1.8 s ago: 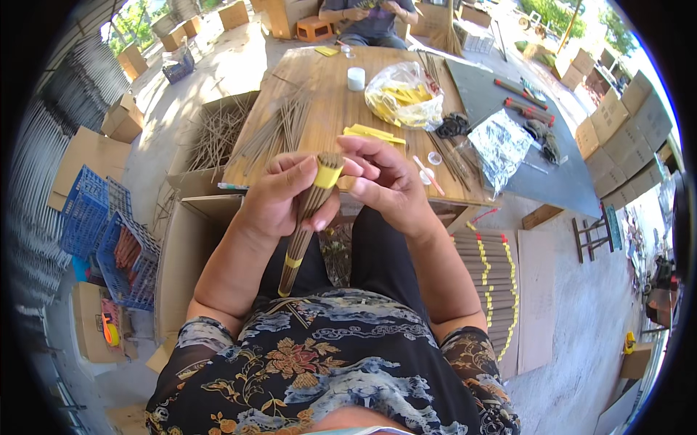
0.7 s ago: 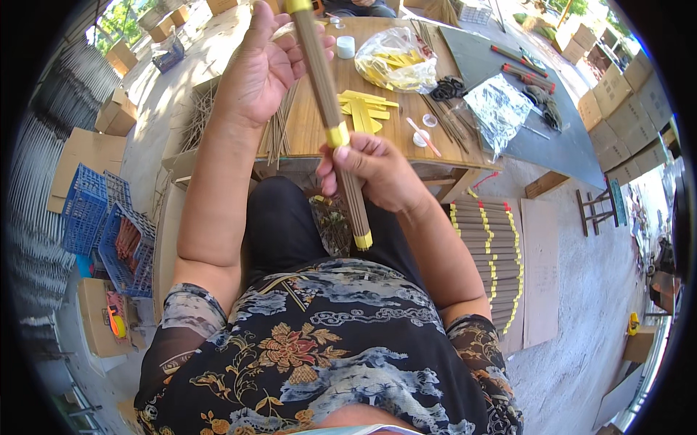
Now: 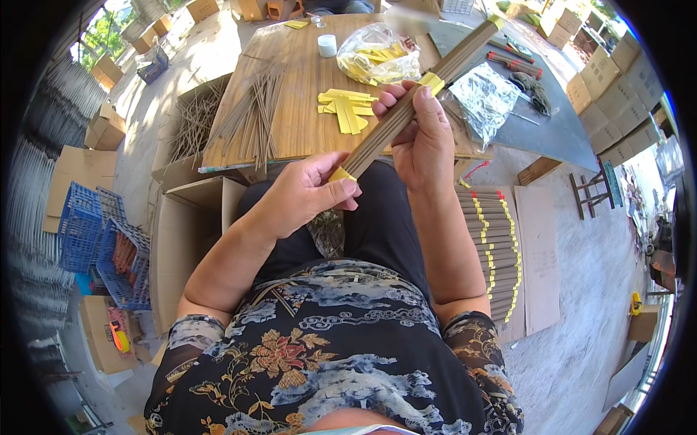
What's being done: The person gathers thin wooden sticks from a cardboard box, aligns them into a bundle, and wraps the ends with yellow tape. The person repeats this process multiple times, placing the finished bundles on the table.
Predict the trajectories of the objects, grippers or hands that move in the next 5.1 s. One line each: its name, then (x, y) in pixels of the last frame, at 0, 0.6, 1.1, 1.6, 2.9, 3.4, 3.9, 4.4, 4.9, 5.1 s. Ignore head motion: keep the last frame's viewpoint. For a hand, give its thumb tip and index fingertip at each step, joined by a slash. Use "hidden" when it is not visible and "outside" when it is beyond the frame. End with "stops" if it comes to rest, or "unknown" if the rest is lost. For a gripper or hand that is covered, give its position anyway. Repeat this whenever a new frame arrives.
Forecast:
stick bundle with yellow bands: (427, 87) (316, 130) (295, 173) (290, 155) (307, 160) (308, 146) (302, 129) (300, 159) (303, 149) (295, 146)
left hand: (356, 187)/(357, 162) (260, 102)/(266, 76) (221, 121)/(259, 75) (234, 75)/(239, 65) (249, 75)/(255, 67) (256, 76)/(251, 75) (246, 92)/(258, 87) (245, 92)/(257, 84) (236, 85)/(254, 86) (214, 81)/(236, 78)
right hand: (430, 90)/(411, 88) (332, 148)/(314, 168) (300, 199)/(311, 201) (280, 170)/(298, 174) (285, 164)/(299, 158) (306, 152)/(318, 144) (310, 139)/(321, 130) (297, 174)/(314, 174) (304, 170)/(322, 146) (316, 179)/(328, 166)

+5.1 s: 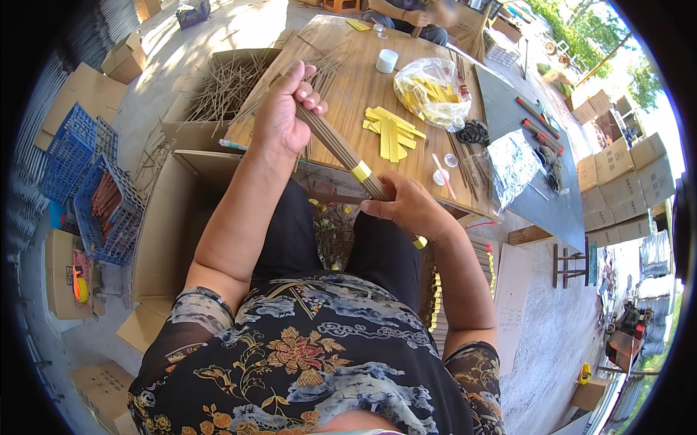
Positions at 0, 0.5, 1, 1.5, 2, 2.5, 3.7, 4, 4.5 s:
stick bundle with yellow bands: (355, 165) (344, 153) (332, 133) (342, 135) (350, 164) (346, 171) (416, 188) (495, 287) (457, 303)
left hand: (296, 60)/(318, 67) (356, 107)/(370, 101) (349, 100)/(341, 99) (338, 84)/(331, 88) (300, 50)/(306, 55) (319, 64)/(339, 63) (398, 61)/(414, 63) (368, 99)/(373, 99) (305, 103)/(299, 102)
right hand: (362, 204)/(372, 191) (347, 209)/(351, 215) (335, 182)/(356, 184) (349, 183)/(367, 185) (337, 192)/(361, 174) (325, 182)/(336, 190) (407, 194)/(411, 183) (506, 282)/(499, 282) (465, 298)/(459, 305)

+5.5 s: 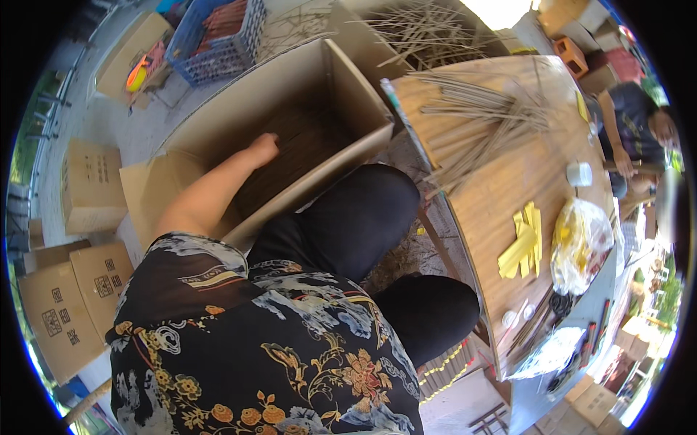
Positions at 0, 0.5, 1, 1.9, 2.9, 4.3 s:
bunch of loose thin sticks: hidden hidden hidden (285, 161) (277, 142) (217, 86)
left hand: (276, 151)/(277, 145) (296, 174)/(293, 163) (297, 177)/(294, 168) (292, 167)/(292, 158) (287, 148)/(284, 139) (211, 45)/(207, 48)
right hand: (411, 358)/(413, 357) (434, 356)/(436, 354) (439, 354)/(440, 351) (445, 351)/(445, 346) (384, 334)/(382, 332) (380, 344)/(376, 342)

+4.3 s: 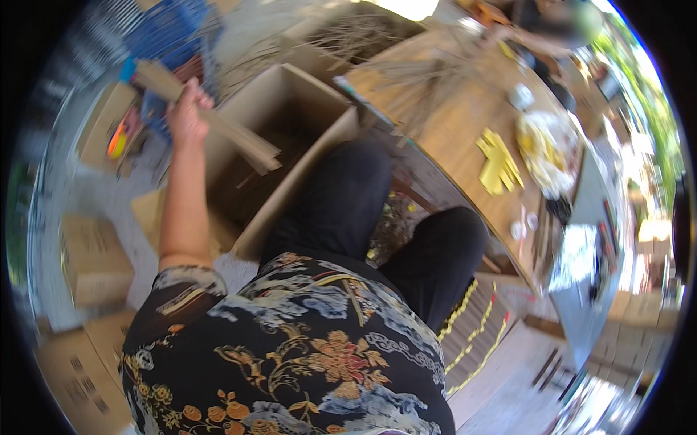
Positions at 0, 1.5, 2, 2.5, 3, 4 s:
bunch of loose thin sticks: (205, 114) (487, 82) (458, 87) (461, 88) (476, 98) (486, 90)
left hand: (195, 81)/(191, 85) (521, 92)/(524, 70) (491, 92)/(486, 90) (490, 65)/(483, 69) (512, 98)/(510, 85) (514, 73)/(508, 88)
right hand: (414, 321)/(409, 322) (456, 104)/(469, 95) (440, 108)/(448, 100) (435, 137)/(433, 144) (451, 118)/(461, 111) (480, 115)/(493, 104)

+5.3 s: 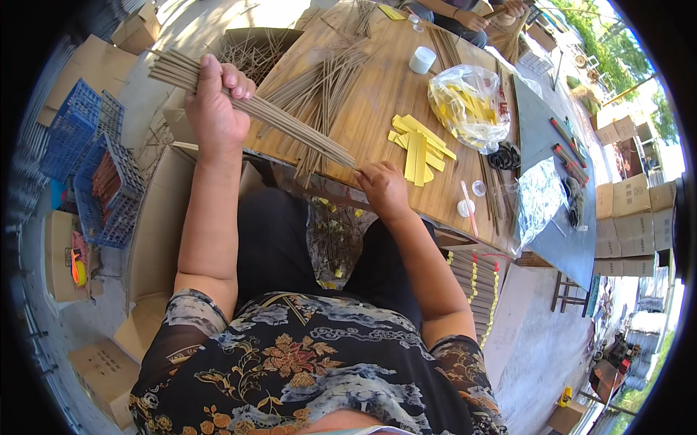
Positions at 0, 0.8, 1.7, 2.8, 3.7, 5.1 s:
bunch of loose thin sticks: (261, 111) (278, 159) (373, 106) (357, 125) (399, 190) (401, 137)
left hand: (204, 56)/(218, 79) (231, 80)/(246, 101) (411, 94)/(404, 84) (397, 112)/(383, 107) (446, 195)/(419, 186) (431, 153)/(405, 135)
right hand: (358, 179)/(364, 174) (297, 158)/(294, 155) (348, 135)/(350, 109) (338, 179)/(343, 177) (540, 118)/(541, 73) (518, 136)/(513, 118)

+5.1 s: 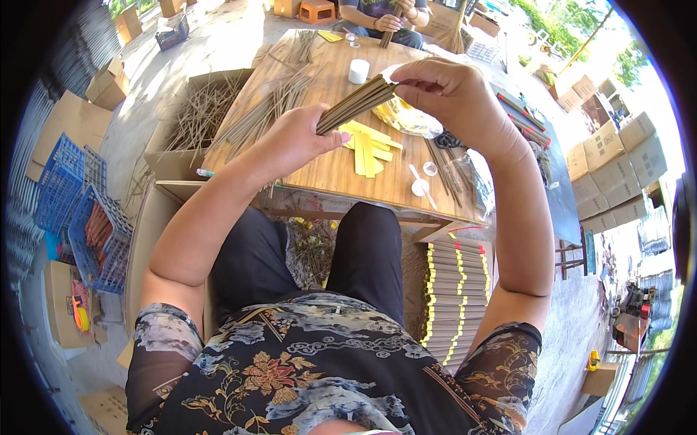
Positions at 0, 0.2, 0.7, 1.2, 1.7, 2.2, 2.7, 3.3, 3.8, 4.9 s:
bunch of loose thin sticks: (316, 127) (318, 126) (313, 123) (309, 101) (319, 113) (304, 151) (296, 166) (298, 166) (230, 143) (251, 151)
left hand: (349, 136)/(329, 129) (347, 133)/(327, 122) (348, 124)/(329, 120) (347, 85)/(327, 96) (341, 102)/(332, 108) (303, 105)/(310, 113) (294, 119)/(295, 130) (303, 127)/(303, 135) (202, 101)/(205, 116) (246, 112)/(245, 121)
right hand: (404, 91)/(399, 80) (409, 94)/(407, 87) (411, 97)/(416, 90) (334, 144)/(334, 119) (315, 156)/(324, 137) (296, 183)/(308, 194) (294, 202)/(302, 212) (300, 210)/(308, 215) (289, 218)/(299, 221) (303, 122)/(312, 122)

